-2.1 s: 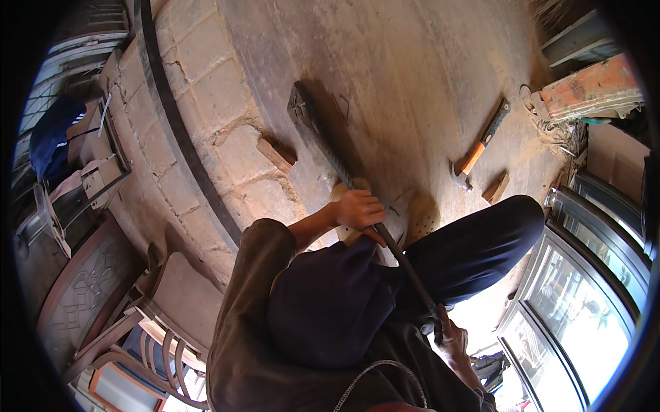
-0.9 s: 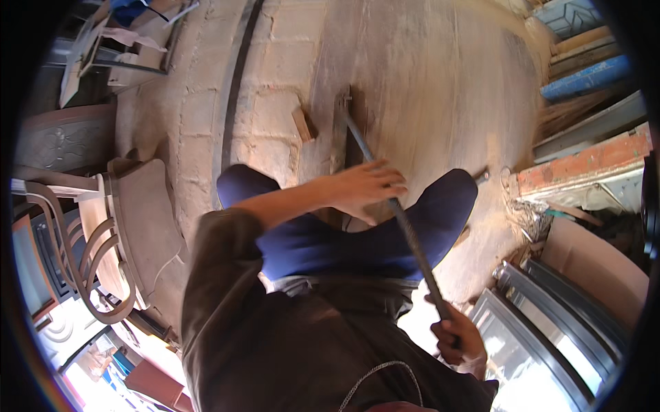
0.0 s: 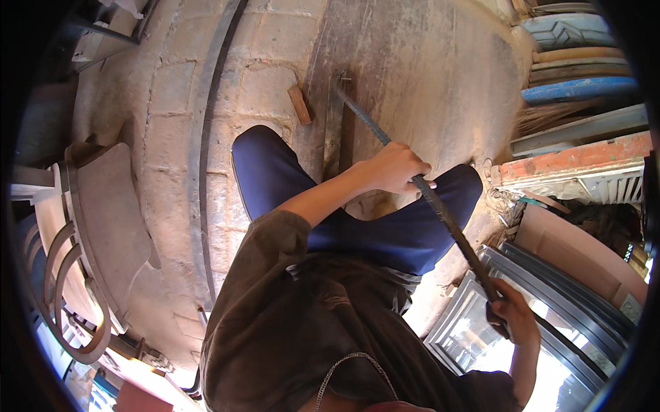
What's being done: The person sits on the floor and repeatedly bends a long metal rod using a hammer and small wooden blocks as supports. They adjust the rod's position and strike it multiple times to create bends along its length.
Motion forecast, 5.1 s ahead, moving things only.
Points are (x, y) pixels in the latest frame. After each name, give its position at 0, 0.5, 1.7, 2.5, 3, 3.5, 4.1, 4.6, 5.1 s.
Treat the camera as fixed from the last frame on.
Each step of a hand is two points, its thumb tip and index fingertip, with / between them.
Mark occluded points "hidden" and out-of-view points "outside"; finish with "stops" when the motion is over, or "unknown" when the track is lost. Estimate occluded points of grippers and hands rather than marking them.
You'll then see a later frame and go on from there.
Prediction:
long ribbed metal pry bar: (421, 183) (404, 194) (385, 185) (395, 190) (383, 197) (355, 183) (334, 173) (340, 180) (363, 182)
left hand: (432, 188)/(410, 178) (412, 204)/(400, 194) (411, 204)/(394, 200) (413, 203)/(405, 201) (386, 213)/(386, 207) (359, 228)/(356, 203) (338, 217)/(333, 191) (326, 188)/(318, 180) (335, 197)/(329, 189)
right hand: (493, 304)/(482, 284) (464, 298)/(439, 284) (432, 286)/(425, 306) (439, 275)/(437, 295) (417, 279)/(414, 299) (381, 300)/(375, 313) (353, 279)/(352, 290) (343, 277)/(343, 285) (370, 269)/(366, 279)

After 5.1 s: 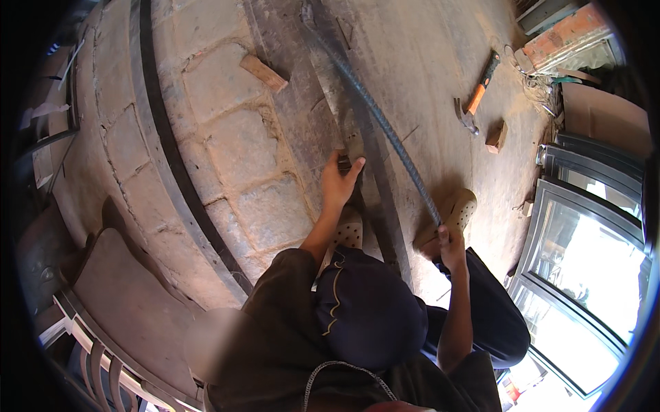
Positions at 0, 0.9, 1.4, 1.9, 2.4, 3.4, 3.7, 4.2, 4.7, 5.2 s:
long ribbed metal pry bar: (386, 126) (440, 130) (442, 134) (453, 138) (437, 139) (377, 141) (397, 135) (392, 139) (400, 127) (381, 138)
left hand: (362, 158)/(349, 153) (388, 148)/(366, 146) (384, 145)/(360, 142) (387, 145)/(365, 139) (379, 143)/(360, 141) (392, 99)/(335, 92) (410, 106)/(356, 79) (434, 169)/(421, 141) (435, 168)/(402, 152) (411, 170)/(390, 156)
right hand: (442, 228)/(440, 240) (495, 234)/(495, 252) (493, 226)/(493, 242) (502, 228)/(502, 243) (498, 248)/(495, 267) (432, 244)/(433, 250) (454, 239)/(455, 240) (429, 241)/(437, 241) (453, 249)/(450, 255) (414, 246)/(420, 252)

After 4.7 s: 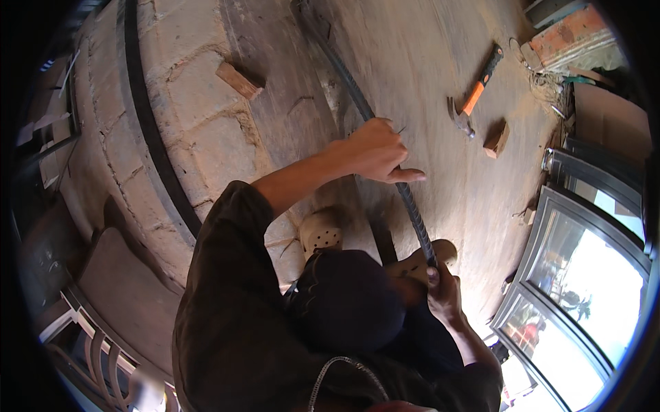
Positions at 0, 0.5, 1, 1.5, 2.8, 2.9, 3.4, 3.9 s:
long ribbed metal pry bar: (379, 134) (363, 144) (353, 151) (383, 148) (357, 151) (364, 147) (355, 146) (365, 145)
left hand: (414, 180)/(378, 163) (389, 181)/(369, 165) (379, 180)/(364, 164) (406, 172)/(389, 160) (389, 177)/(366, 165) (390, 175)/(369, 164) (384, 176)/(376, 158) (391, 175)/(371, 159)
right hand: (429, 266)/(430, 270) (394, 257)/(402, 262) (382, 258)/(391, 261) (416, 261)/(422, 265) (401, 263)/(407, 270) (402, 260)/(409, 268) (390, 254)/(398, 259) (406, 256)/(410, 264)

